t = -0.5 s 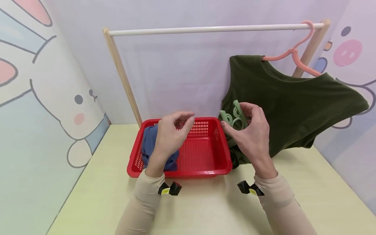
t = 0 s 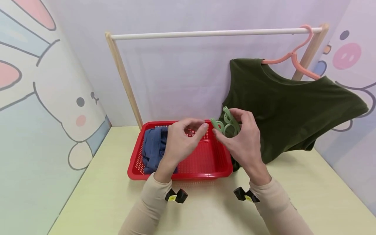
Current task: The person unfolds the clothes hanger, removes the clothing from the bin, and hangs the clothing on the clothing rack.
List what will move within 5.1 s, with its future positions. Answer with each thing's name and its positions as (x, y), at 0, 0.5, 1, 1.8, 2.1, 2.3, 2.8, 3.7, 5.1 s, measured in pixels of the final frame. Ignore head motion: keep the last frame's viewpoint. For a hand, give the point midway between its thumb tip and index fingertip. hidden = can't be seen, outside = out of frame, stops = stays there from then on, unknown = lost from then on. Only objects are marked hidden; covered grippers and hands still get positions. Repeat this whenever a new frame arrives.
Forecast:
green folding clothes hanger: (227, 127) (218, 133) (215, 136) (210, 149) (210, 146) (208, 143) (206, 133) (204, 129) (203, 133)
left hand: (206, 126) (207, 130) (204, 129) (206, 129) (200, 126) (194, 122) (182, 115) (175, 111) (179, 112)
right hand: (225, 121) (215, 128) (214, 128) (222, 132) (228, 129) (233, 126) (244, 120) (244, 121) (226, 138)

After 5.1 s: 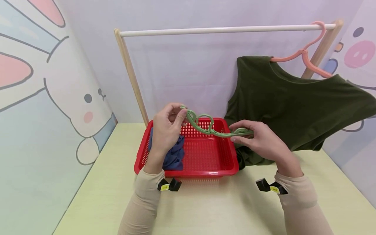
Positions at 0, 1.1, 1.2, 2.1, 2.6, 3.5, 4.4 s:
green folding clothes hanger: (210, 131) (218, 120) (219, 119) (221, 116) (221, 115) (220, 114) (214, 116)
left hand: (186, 109) (181, 113) (181, 115) (185, 130) (187, 132) (192, 129) (198, 128)
right hand: (233, 137) (241, 132) (242, 131) (243, 129) (242, 128) (242, 128) (235, 130)

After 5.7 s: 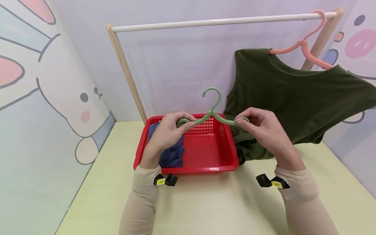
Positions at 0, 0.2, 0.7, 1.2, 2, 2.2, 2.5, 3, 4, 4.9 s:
green folding clothes hanger: (211, 112) (211, 112) (212, 111) (212, 111) (208, 109) (205, 108) (200, 105) (194, 100) (191, 101) (191, 103)
left hand: (195, 124) (196, 124) (196, 123) (196, 123) (192, 121) (189, 120) (186, 118) (179, 113) (175, 113) (176, 115)
right hand: (237, 122) (238, 121) (240, 117) (242, 115) (249, 111) (252, 109) (255, 108) (255, 110) (248, 123) (247, 125)

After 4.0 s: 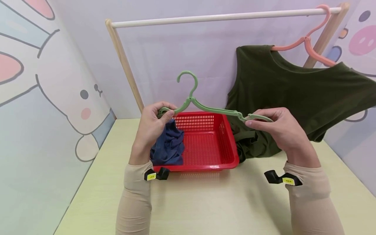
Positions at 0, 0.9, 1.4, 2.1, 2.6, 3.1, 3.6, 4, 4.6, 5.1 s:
green folding clothes hanger: (191, 99) (191, 101) (193, 104) (204, 109) (204, 110) (205, 112) (207, 109) (207, 110) (208, 107) (217, 106)
left hand: (175, 111) (176, 113) (177, 116) (186, 119) (187, 119) (185, 119) (184, 114) (181, 110) (179, 109) (173, 107)
right hand: (249, 122) (248, 123) (249, 119) (242, 128) (242, 131) (245, 132) (246, 129) (246, 130) (249, 127) (259, 124)

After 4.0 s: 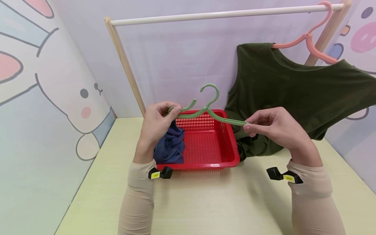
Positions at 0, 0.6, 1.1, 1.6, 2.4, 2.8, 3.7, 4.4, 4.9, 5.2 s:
green folding clothes hanger: (207, 109) (209, 106) (217, 104) (231, 96) (234, 96) (234, 95) (229, 97) (225, 100) (236, 110) (243, 115)
left hand: (182, 109) (179, 108) (173, 106) (171, 107) (173, 111) (173, 115) (178, 118) (173, 118) (182, 121) (188, 123)
right hand: (247, 128) (250, 126) (259, 122) (273, 120) (275, 119) (275, 119) (269, 119) (269, 112) (264, 109) (247, 117)

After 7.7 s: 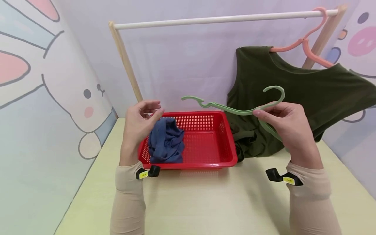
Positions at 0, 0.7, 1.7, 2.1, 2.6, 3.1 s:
blue garment: (166, 141) (166, 141) (168, 143) (168, 141) (170, 141) (179, 145)
left hand: (160, 106) (154, 131) (159, 155) (158, 140) (159, 127) (181, 145)

